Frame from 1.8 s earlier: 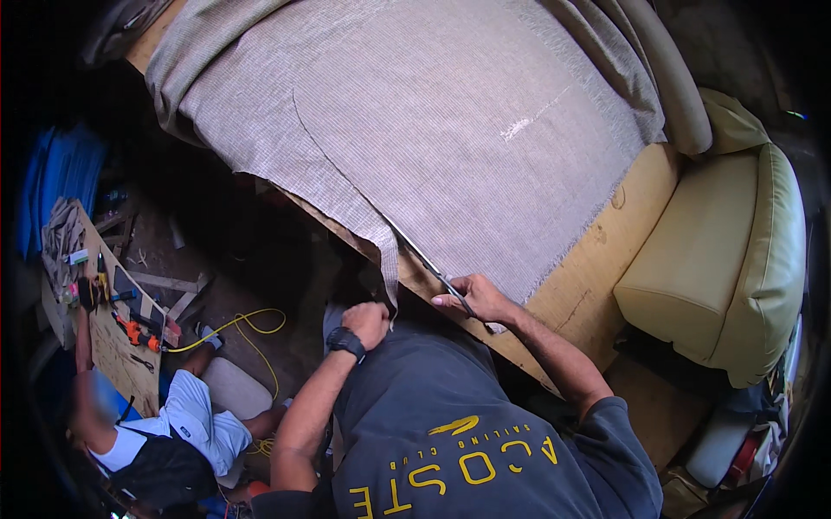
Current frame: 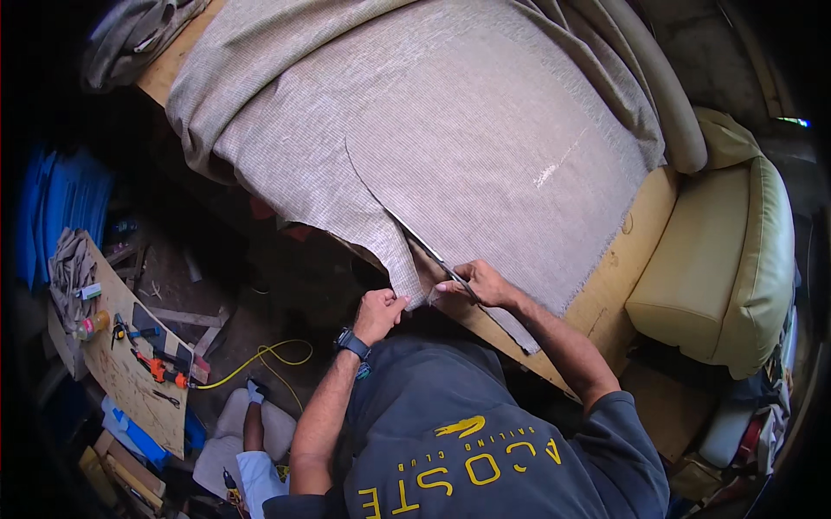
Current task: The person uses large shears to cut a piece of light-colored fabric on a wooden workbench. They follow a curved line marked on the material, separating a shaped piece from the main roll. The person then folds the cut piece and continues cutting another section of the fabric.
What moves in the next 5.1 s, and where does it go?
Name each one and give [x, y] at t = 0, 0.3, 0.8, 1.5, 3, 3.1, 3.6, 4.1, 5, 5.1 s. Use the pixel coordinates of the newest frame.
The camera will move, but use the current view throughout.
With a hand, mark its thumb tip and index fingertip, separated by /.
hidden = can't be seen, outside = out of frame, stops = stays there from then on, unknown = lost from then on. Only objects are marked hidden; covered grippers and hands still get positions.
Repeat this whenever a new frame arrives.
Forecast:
large metal shears: [439, 261] [427, 249] [396, 230] [392, 221] [357, 202] [355, 198] [346, 182] [332, 182] [345, 146] [346, 142]
large light beige woven fabric: [396, 143] [387, 124] [370, 105] [375, 111] [370, 105] [372, 105] [373, 103] [377, 99] [395, 85] [395, 85]
left hand: [408, 297]/[397, 313] [387, 304]/[377, 315] [303, 301]/[293, 304] [344, 215]/[343, 200] [282, 181]/[279, 173] [281, 180]/[278, 172] [268, 173]/[266, 167] [259, 168]/[253, 165] [355, 77]/[369, 61] [353, 82]/[368, 63]
right hand: [438, 287]/[459, 295] [426, 275]/[446, 286] [398, 262]/[416, 275] [393, 259]/[413, 270] [337, 224]/[354, 252] [334, 217]/[351, 247] [320, 205]/[329, 236] [301, 194]/[303, 225] [314, 149]/[308, 184] [316, 145]/[309, 180]

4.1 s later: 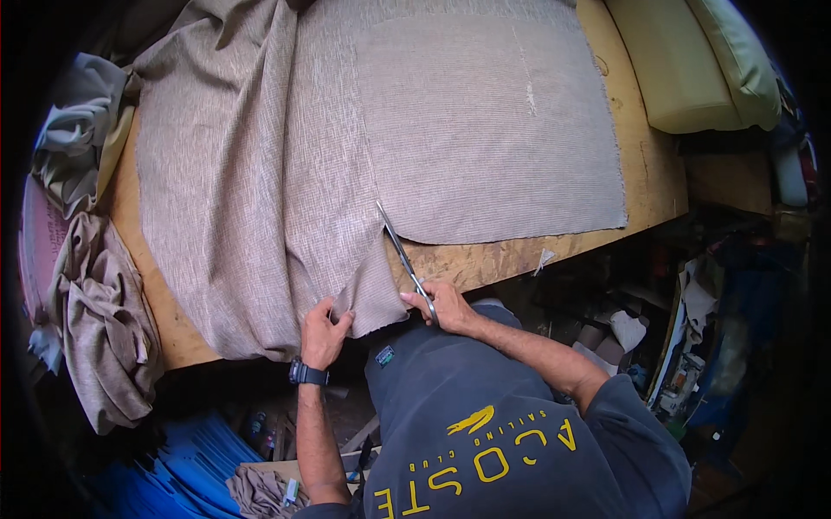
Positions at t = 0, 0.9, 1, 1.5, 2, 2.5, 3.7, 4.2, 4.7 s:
large metal shears: [408, 265] [390, 237] [387, 233] [385, 212] [379, 191] [375, 168] [367, 109] [362, 95] [356, 82]
large light beige woven fabric: [331, 158] [328, 134] stops
left hand: [349, 314]/[339, 314] [327, 182]/[320, 160] [328, 185]/[320, 162] [329, 190]/[320, 164] [330, 193]/[320, 167] [331, 197]/[321, 170] [325, 121]/[315, 92] stops
right hand: [402, 298]/[420, 310] [376, 265]/[397, 286] [375, 261]/[395, 284] [374, 240]/[394, 268] [366, 219]/[386, 246] [362, 192]/[380, 220] [351, 131]/[370, 160] [345, 111]/[363, 143] [337, 93]/[351, 127]

